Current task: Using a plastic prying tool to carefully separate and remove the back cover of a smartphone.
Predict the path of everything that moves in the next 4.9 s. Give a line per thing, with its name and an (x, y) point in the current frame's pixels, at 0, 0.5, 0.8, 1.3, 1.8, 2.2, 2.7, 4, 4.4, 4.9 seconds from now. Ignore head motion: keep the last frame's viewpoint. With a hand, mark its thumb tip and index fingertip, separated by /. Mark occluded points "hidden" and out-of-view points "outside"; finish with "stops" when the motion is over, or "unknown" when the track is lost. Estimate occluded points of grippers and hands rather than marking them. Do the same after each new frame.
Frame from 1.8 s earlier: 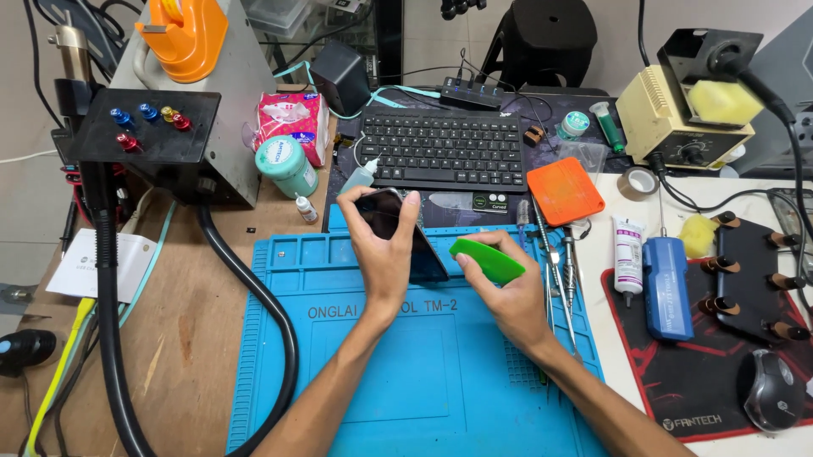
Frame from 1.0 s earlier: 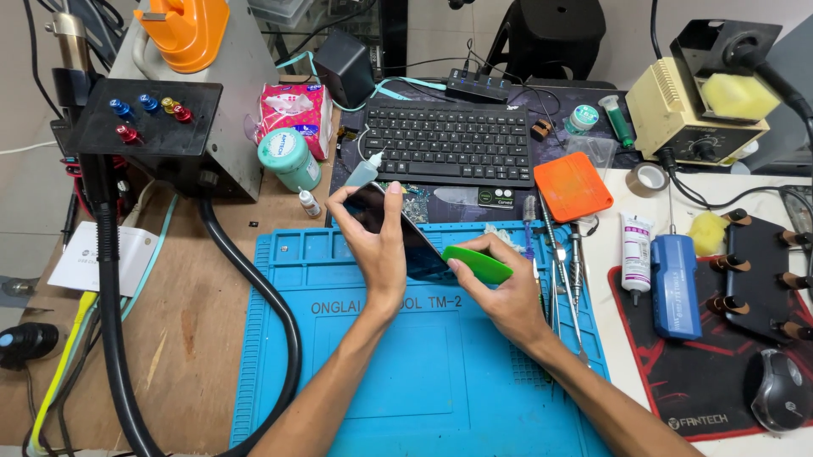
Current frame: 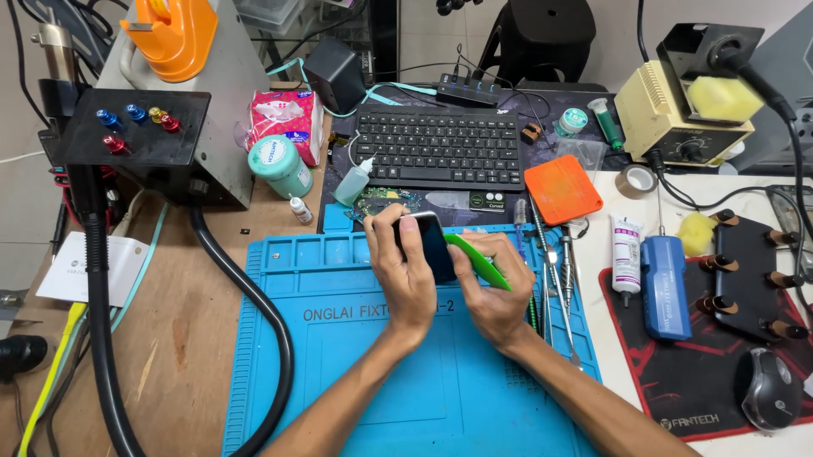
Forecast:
grey smartphone: (423, 248) (434, 255) (434, 248) (439, 244) (438, 245) (434, 243) (439, 250) (439, 252) (437, 249) (424, 225)
green plastic prying tool: (479, 261) (498, 261) (498, 253) (501, 248) (499, 249) (497, 248) (504, 261) (499, 258) (502, 253) (508, 225)
left hand: (398, 217)/(410, 215) (426, 231)/(435, 220) (448, 237)/(443, 203) (469, 246)/(451, 202) (468, 245)/(448, 204) (466, 243)/(445, 202) (469, 249)/(453, 212) (469, 244)/(454, 215) (471, 245)/(451, 210) (452, 235)/(411, 176)
right hand: (451, 244)/(451, 244) (471, 240)/(474, 244) (473, 236)/(479, 239) (474, 231)/(480, 235) (478, 231)/(480, 232) (475, 228)/(474, 224) (480, 236)/(477, 235) (480, 235)/(478, 230) (479, 233)/(477, 228) (501, 220)/(498, 209)

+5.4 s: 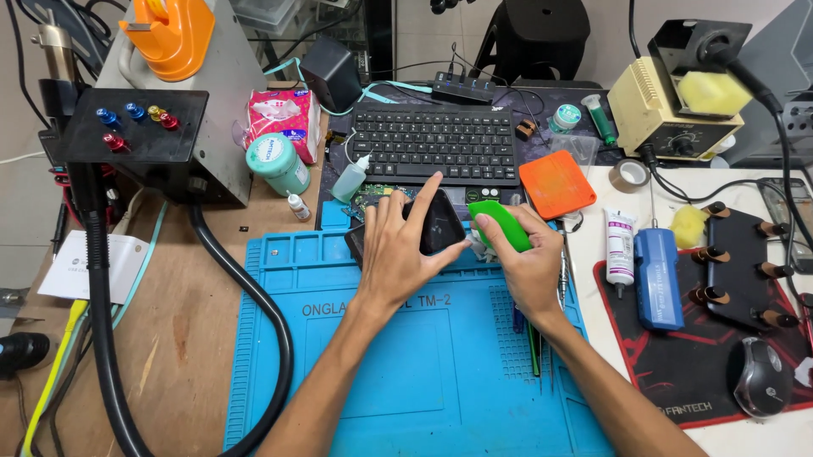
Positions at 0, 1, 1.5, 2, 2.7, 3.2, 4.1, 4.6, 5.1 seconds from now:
grey smartphone: (406, 234) (414, 240) (410, 243) (415, 242) (415, 240) (413, 241) (417, 246) stops
green plastic prying tool: (500, 225) (498, 228) (490, 234) (494, 230) (491, 241) (484, 237) (489, 229) (494, 231) (504, 233)
left hand: (461, 244)/(437, 175) (465, 251)/(446, 194) (463, 247)/(442, 215) (465, 241)/(447, 217) (469, 237)/(441, 214) (463, 227)/(440, 214) (469, 244)/(446, 216) (468, 245)/(456, 221) (471, 248)/(446, 216)
right hand: (478, 215)/(478, 214) (476, 221)/(475, 213) (473, 228)/(468, 216) (477, 221)/(470, 212) (471, 229)/(467, 218) (466, 221)/(462, 213) (472, 218)/(464, 210) (480, 220)/(471, 213) (484, 219)/(476, 210)

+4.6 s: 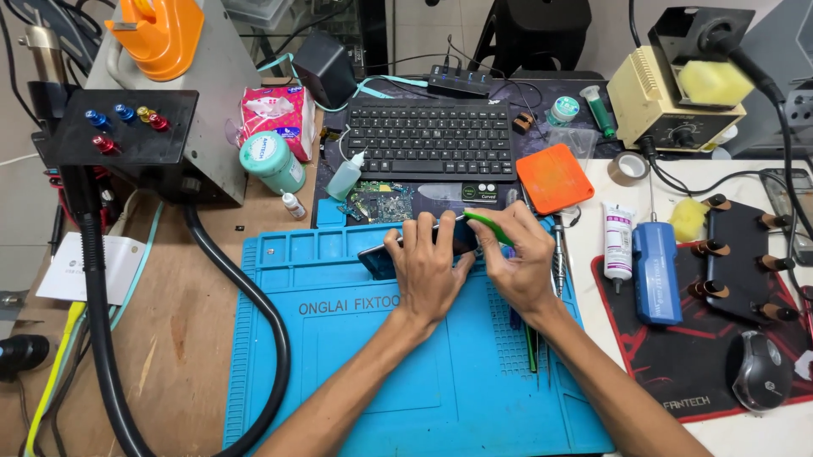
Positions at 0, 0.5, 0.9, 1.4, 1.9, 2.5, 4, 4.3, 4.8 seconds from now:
left hand: (464, 242)/(452, 218) (468, 245)/(441, 214) (467, 241)/(436, 214) (476, 239)/(450, 220) (466, 237)/(429, 200) (470, 242)/(441, 203) (479, 256)/(445, 209) (479, 254)/(443, 210) (476, 251)/(441, 214)
right hand: (476, 218)/(466, 211) (479, 217)/(470, 208) (469, 229)/(461, 215) (465, 214)/(462, 201) (486, 212)/(479, 195) (471, 219)/(469, 210) (474, 219)/(470, 219) (470, 221)/(466, 221) (465, 221)/(459, 221)

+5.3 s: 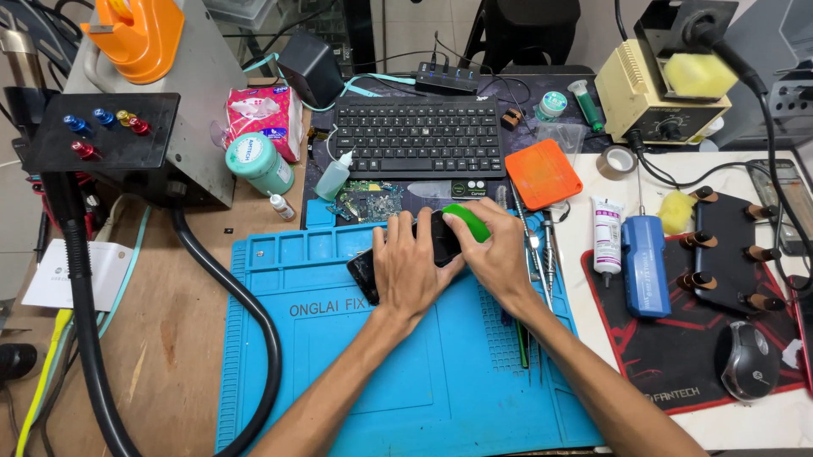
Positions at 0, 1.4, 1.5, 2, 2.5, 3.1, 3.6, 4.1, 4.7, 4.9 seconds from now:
grey smartphone: (405, 258) (406, 257) (407, 257) (390, 233) (390, 253) (425, 277) (429, 280) stops
green plastic prying tool: (466, 222) (472, 221) (473, 222) (475, 237) (466, 259) stops
left hand: (468, 248)/(428, 214) (461, 249)/(434, 223) (461, 248)/(434, 222) (426, 206)/(413, 186) (348, 180)/(428, 183) (412, 205)/(454, 192) (415, 209)/(460, 193) (415, 208)/(463, 197) stops
right hand: (449, 213)/(443, 214) (451, 219)/(451, 218) (451, 218)/(451, 216) (461, 206)/(452, 194) (439, 232)/(435, 235) (445, 223)/(439, 217) (447, 222)/(435, 226) stops

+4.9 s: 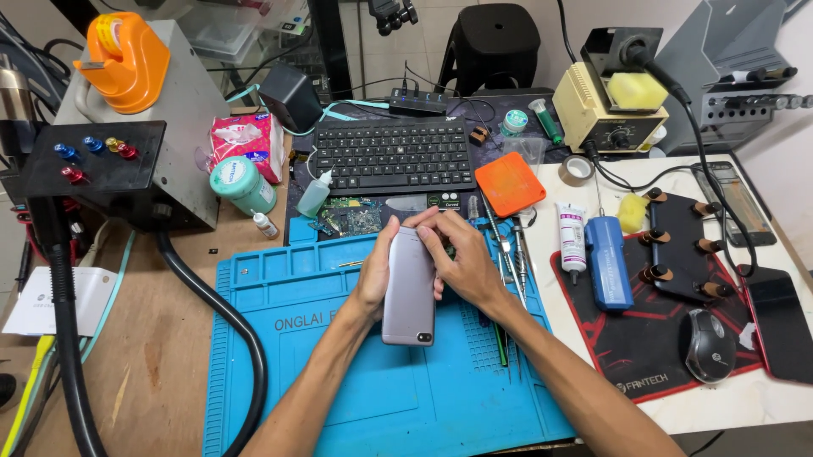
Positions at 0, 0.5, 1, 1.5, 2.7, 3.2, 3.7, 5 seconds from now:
grey smartphone: (409, 286) (410, 286) (411, 278) (430, 260) (696, 235) (692, 231) (696, 235) (695, 243)
left hand: (393, 219)/(439, 210) (395, 220)/(441, 212) (383, 214)/(423, 199) (388, 207)/(419, 206) (730, 225)/(697, 221) (769, 233)/(713, 228) (736, 239)/(703, 224) (808, 304)/(791, 316)
right hand: (421, 227)/(416, 235) (421, 227)/(417, 236) (418, 231)/(415, 216) (444, 298)/(436, 260) (676, 254)/(716, 234) (661, 257)/(705, 237) (682, 266)/(717, 244) (756, 338)/outside

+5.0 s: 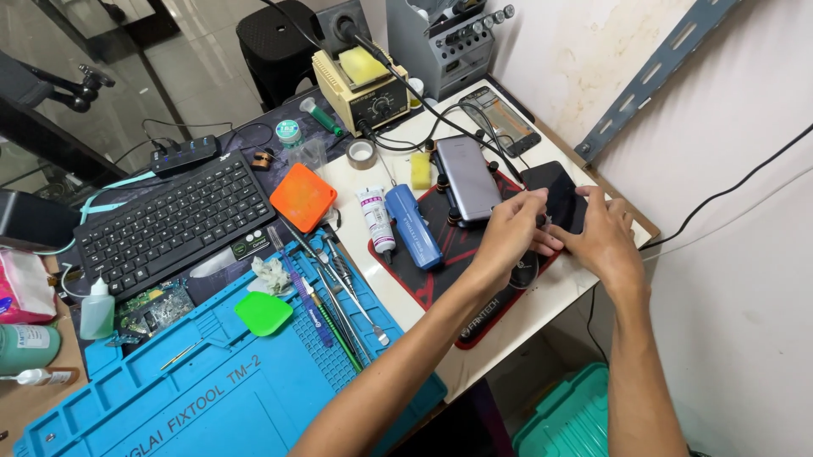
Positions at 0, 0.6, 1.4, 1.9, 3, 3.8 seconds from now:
red smartphone with black screen: (564, 203) (575, 189) (479, 185) (347, 210) (204, 305) (216, 315)
left hand: (544, 195)/(550, 205) (520, 198)/(535, 200) (437, 188)/(457, 199) (317, 217)/(325, 216) (172, 306)/(178, 297) (180, 302)/(189, 300)
right hand: (545, 231)/(582, 193) (539, 221)/(597, 171) (451, 202)/(486, 158) (316, 231)/(330, 178) (203, 317)/(192, 275) (212, 336)/(206, 301)

